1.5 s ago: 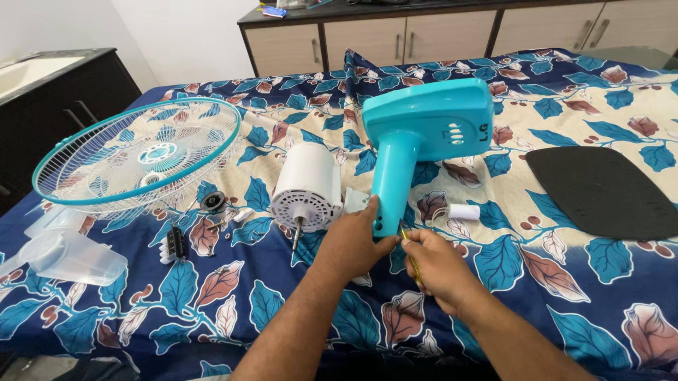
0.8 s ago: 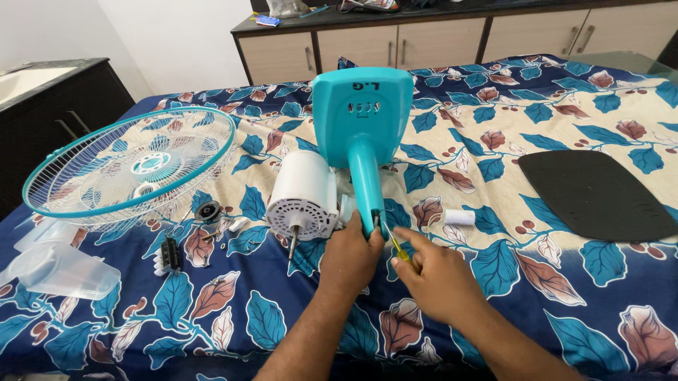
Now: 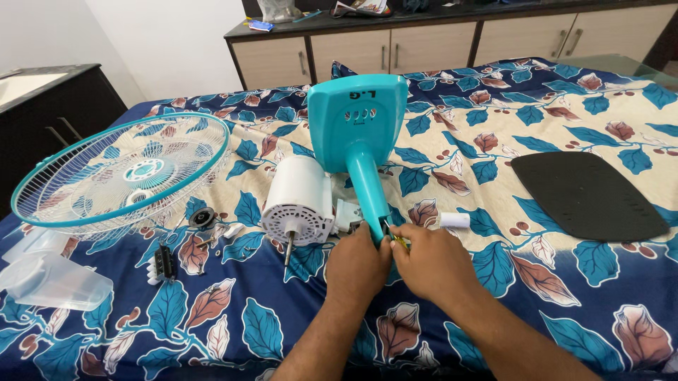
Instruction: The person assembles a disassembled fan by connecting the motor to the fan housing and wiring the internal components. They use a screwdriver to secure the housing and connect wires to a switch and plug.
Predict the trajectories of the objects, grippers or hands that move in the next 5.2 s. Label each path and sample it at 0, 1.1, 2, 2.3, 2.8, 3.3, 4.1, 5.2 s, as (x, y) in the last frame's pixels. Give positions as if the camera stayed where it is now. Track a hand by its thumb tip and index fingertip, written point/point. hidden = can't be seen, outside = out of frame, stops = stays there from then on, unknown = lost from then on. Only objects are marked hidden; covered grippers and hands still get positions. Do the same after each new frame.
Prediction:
teal plastic fan stand: (358, 148) (358, 146) (359, 141) (355, 141) (358, 140) (361, 140) (360, 140) (357, 131)
yellow-handled screwdriver: (400, 241) (405, 246) (402, 232) (399, 232) (431, 232) (440, 223) (441, 233) (444, 227)
white sleeved wire cable: hidden (382, 227) (386, 221) (384, 221) (396, 255) (410, 260) (410, 219) (416, 220)
left hand: (388, 241)/(370, 241) (386, 241)/(356, 222) (389, 228)/(362, 223) (388, 225)/(362, 220) (383, 220)/(364, 223) (396, 211)/(374, 215) (384, 205)/(402, 212) (401, 213)/(383, 201)
right hand: (392, 245)/(392, 231) (398, 255)/(402, 232) (402, 236)/(399, 226) (400, 237)/(400, 227) (400, 244)/(412, 240) (408, 229)/(427, 230) (410, 227)/(431, 235) (424, 228)/(437, 230)

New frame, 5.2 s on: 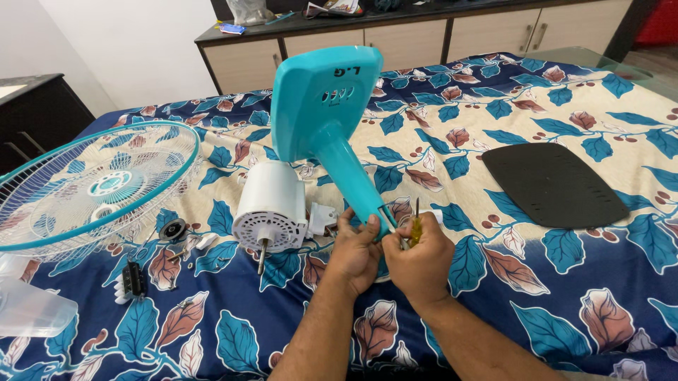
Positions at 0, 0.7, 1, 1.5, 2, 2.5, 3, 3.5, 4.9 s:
teal plastic fan stand: (326, 135) (334, 144) (341, 146) (337, 126) (316, 110) (375, 107) (366, 105) (378, 114) (471, 154)
yellow-handled screwdriver: (415, 228) (413, 229) (408, 228) (422, 219) (407, 228) (396, 235) (402, 224) (417, 215) (468, 196)
white sleeved wire cable: (388, 222) (384, 218) (382, 216) (388, 219) (387, 225) (387, 235) (386, 231) hidden (391, 256)
left hand: (374, 216)/(358, 205) (372, 214)/(368, 209) (369, 212)/(376, 209) (376, 214)/(362, 202) (361, 205)/(337, 189) (370, 211)/(346, 192) (371, 211)/(348, 191) (376, 219)/(362, 199) (386, 274)/(358, 203)
right hand: (396, 229)/(409, 231) (388, 222)/(405, 227) (386, 222)/(396, 219) (383, 226)/(408, 225) (375, 242)/(395, 231) (368, 262)/(374, 223) (368, 254)/(379, 226) (372, 239)/(398, 226) (430, 189)/(435, 181)

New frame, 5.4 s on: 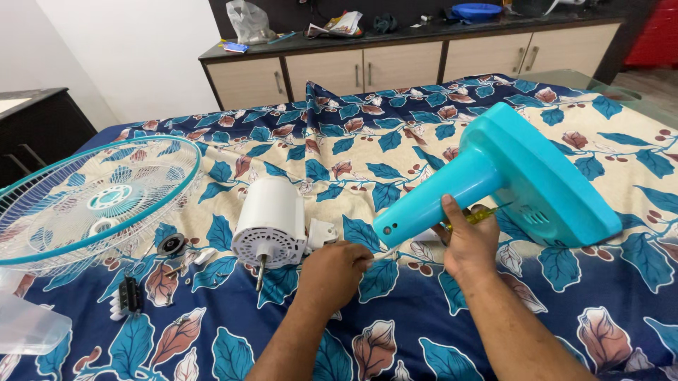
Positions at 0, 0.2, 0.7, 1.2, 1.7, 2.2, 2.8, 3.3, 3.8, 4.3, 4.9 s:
teal plastic fan stand: (489, 175) (494, 178) (490, 190) (486, 187) (463, 192) (438, 191) (442, 193) (442, 193) (438, 192) (424, 183) (408, 178)
yellow-handled screwdriver: (479, 215) (476, 219) (469, 220) (466, 220) (451, 223) (399, 250) (580, 181) (556, 212) (537, 234) (523, 252) (523, 252)
white fan motor: (270, 222) (270, 222) (270, 222) (270, 222) (270, 222) (270, 222) (270, 222) (270, 222) (266, 211) (257, 216) (253, 217)
white sleeved wire cable: (381, 255) (383, 244) (369, 239) (358, 235) hidden hidden hidden hidden hidden hidden hidden
left hand: (368, 262)/(369, 260) (380, 246)/(377, 245) (386, 257)/(359, 218) (346, 237)/(353, 232) (362, 238)/(346, 227) (345, 232)/(329, 228) (309, 254)/(306, 252) (262, 250)/(243, 251) (292, 246)/(248, 207) (276, 240)/(231, 212) (271, 240)/(226, 212)
right hand: (443, 197)/(453, 190) (441, 202)/(453, 195) (433, 206)/(451, 197) (431, 206)/(449, 199) (413, 211)/(425, 207) (378, 239)/(380, 243) (570, 195)/(583, 191) (525, 233)/(528, 226) (468, 225)/(487, 205) (451, 211)/(461, 203) (429, 215)/(440, 208)

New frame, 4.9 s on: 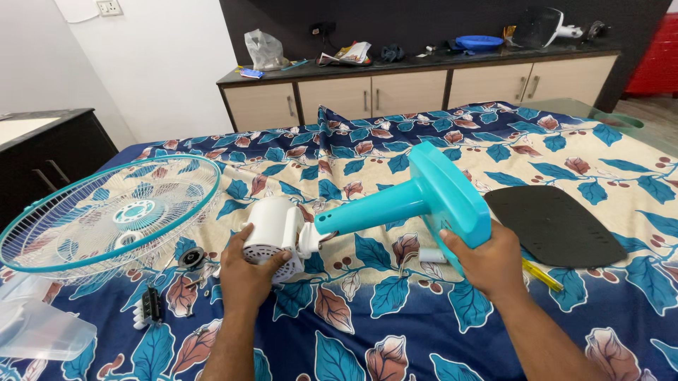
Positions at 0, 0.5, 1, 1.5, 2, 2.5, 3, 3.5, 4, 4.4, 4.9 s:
teal plastic fan stand: (422, 199) (424, 205) (429, 210) (427, 192) (409, 160) (393, 159) (394, 162) (385, 168) (386, 171) (378, 171) (380, 170)
white fan motor: (273, 233) (275, 234) (274, 235) (274, 219) (289, 172) (294, 163) (308, 151) (304, 157) stops
white sleeved wire cable: hidden hidden hidden hidden hidden (423, 175) (423, 175) (423, 175) (420, 184) (397, 205) (396, 205)
left hand: (289, 256)/(247, 228) (293, 255)/(248, 231) (291, 264)/(275, 254) (288, 237)/(263, 233) (294, 181)/(280, 175) (291, 175)/(280, 167) (310, 167)/(298, 161) (379, 233)/(361, 208) (378, 238)/(368, 223) (364, 234)/(340, 203) (404, 237)/(392, 223)
right hand: (444, 235)/(453, 228) (440, 247)/(455, 240) (444, 258)/(460, 246) (440, 235)/(455, 231) (398, 191)/(409, 184) (367, 200)/(384, 182) (366, 207)/(379, 192) (388, 221)/(382, 204) (439, 198)/(442, 187) (410, 227)/(402, 239) (414, 232)/(406, 253)

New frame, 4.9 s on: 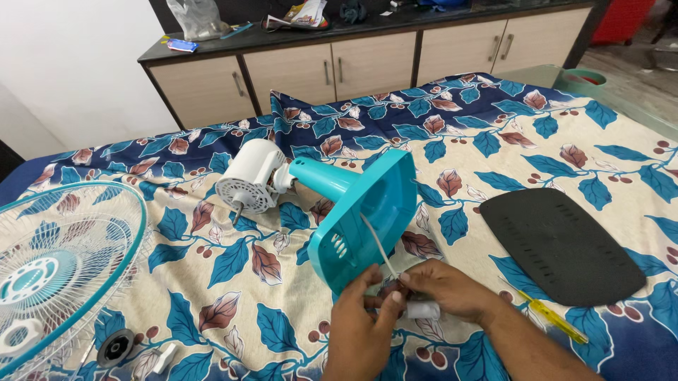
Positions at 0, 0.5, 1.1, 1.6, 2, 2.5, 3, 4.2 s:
white sleeved wire cable: (380, 248) (384, 247) (393, 233) (392, 225) (387, 224) (391, 235) (396, 236) (388, 233)
left hand: (394, 296)/(376, 269) (394, 288)/(400, 289) (395, 239)/(409, 244) (388, 230)/(396, 228) (398, 234)/(413, 239) (402, 259)/(415, 270) (396, 291)/(400, 289) (409, 299)/(392, 302)
right hand: (404, 274)/(395, 300) (403, 281)/(396, 297) (417, 266)/(419, 286) (417, 256)/(412, 277) (408, 255)/(406, 274) (417, 265)/(403, 277) (416, 291)/(407, 289) (412, 293)/(402, 290)

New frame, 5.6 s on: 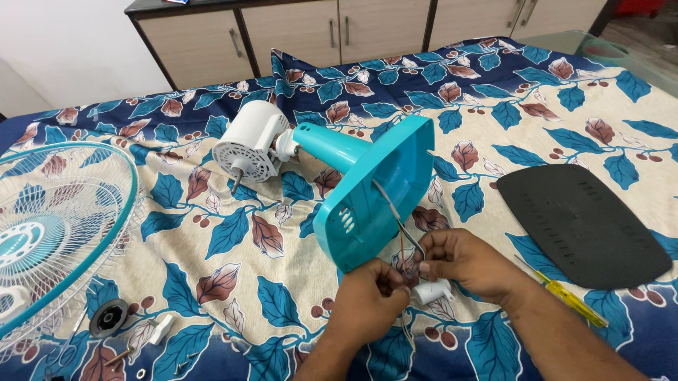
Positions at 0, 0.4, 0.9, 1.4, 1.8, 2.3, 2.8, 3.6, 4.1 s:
left hand: (407, 288)/(400, 285) (407, 279)/(402, 287) (406, 285)/(406, 280) (404, 278)/(402, 282) (410, 279)/(406, 290) (419, 298)/(398, 300) (415, 284)/(404, 288) (392, 267)/(395, 259) (399, 270)/(399, 278)
right hand: (421, 270)/(415, 263) (417, 270)/(415, 265) (417, 270)/(414, 263) (420, 258)/(421, 251) (411, 265)/(416, 262) (417, 256)/(423, 255) (416, 261)/(422, 257) (417, 265)/(408, 256) (411, 269)/(406, 265)

